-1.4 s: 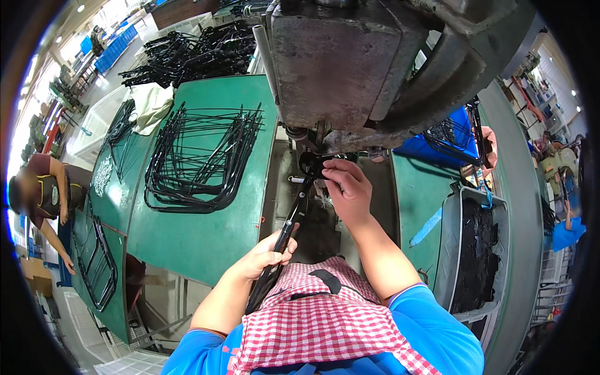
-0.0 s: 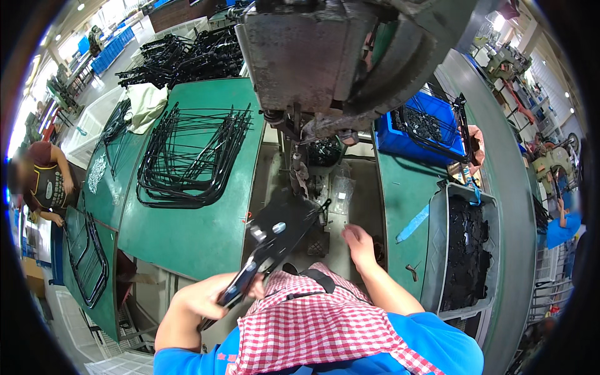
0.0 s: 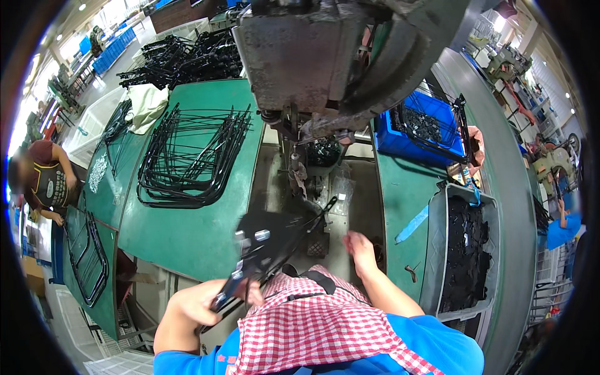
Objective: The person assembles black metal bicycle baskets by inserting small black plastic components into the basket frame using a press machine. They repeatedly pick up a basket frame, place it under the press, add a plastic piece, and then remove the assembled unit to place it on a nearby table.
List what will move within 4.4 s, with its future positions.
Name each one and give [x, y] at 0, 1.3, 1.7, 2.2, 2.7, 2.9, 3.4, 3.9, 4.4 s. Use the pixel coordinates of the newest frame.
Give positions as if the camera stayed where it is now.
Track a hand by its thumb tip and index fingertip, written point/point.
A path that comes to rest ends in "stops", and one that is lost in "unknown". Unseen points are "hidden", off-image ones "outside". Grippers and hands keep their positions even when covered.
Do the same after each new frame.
black metal basket frame: [258, 260] [273, 251] [259, 224] [264, 220] [272, 226] [276, 230] [280, 246] [284, 222] [281, 220]
left hand: [226, 321]/[256, 286] [277, 271]/[283, 232] [254, 247]/[275, 216] [261, 245]/[277, 215] [276, 247]/[281, 220] [281, 246]/[285, 219] [278, 248]/[276, 220] [267, 246]/[267, 213] [269, 243]/[265, 212]
right hand: [350, 233]/[347, 231] [327, 148]/[331, 145] [324, 152]/[330, 139] [320, 147]/[326, 135] [314, 158]/[315, 151] [315, 149]/[319, 141] [266, 161]/[267, 159] [445, 200]/[449, 195] [440, 206]/[444, 209]

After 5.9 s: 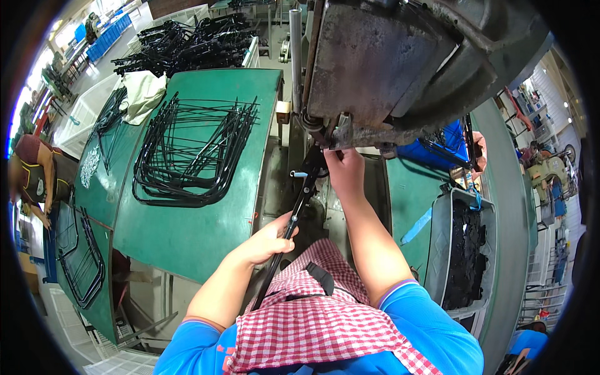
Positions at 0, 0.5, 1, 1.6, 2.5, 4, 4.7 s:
black metal basket frame: [289, 232] [289, 235] [320, 263] [546, 198] [450, 118] hidden [445, 126]
black metal basket frame: hidden hidden hidden hidden hidden [192, 164] [223, 244]
flat black plastic piece: [317, 161] [317, 162] [354, 211] [518, 78] [411, 76] hidden hidden
left hand: [294, 246]/[302, 212] [294, 244]/[301, 213] [296, 293]/[308, 255] [455, 163]/[448, 119] [403, 141]/[398, 115] [137, 182]/[141, 181] [203, 320]/[239, 240]
right hand: [327, 145]/[329, 149] [329, 147]/[333, 155] [376, 231]/[366, 239] [472, 296]/[469, 295] [460, 151]/[467, 146] [248, 180]/[254, 166] [326, 204]/[327, 200]

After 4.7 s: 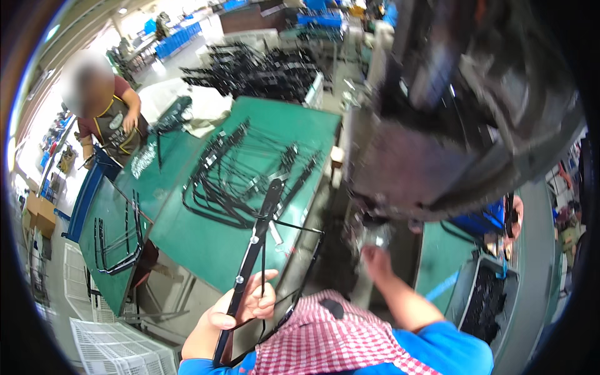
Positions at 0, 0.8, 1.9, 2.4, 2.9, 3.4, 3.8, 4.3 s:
black metal basket frame: [262, 272] [330, 286] [322, 287] [325, 272] [327, 271] [321, 277] [316, 276] [316, 276]
flat black plastic piece: hidden hidden hidden hidden hidden [383, 219] [361, 209] [364, 211]
left hand: [226, 326]/[276, 272] [331, 309]/[339, 273] [318, 301]/[330, 272] [309, 294]/[317, 265] [311, 290]/[318, 263] [320, 291]/[332, 267] [318, 284]/[334, 264] [318, 283]/[335, 262]
right hand: [362, 253]/[364, 250] [380, 203]/[383, 193] [338, 218]/[345, 210] [479, 276]/[487, 271] [477, 287]/[479, 287] [389, 230]/[393, 234] [365, 221]/[364, 222] [367, 230]/[362, 227]

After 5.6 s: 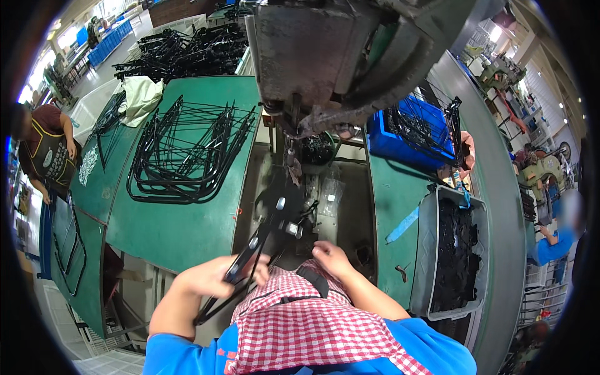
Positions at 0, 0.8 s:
black metal basket frame: [248, 255] [338, 271]
left hand: [234, 293]/[267, 261] [339, 302]/[321, 256]
right hand: [315, 251]/[315, 245] [331, 275]/[321, 261]

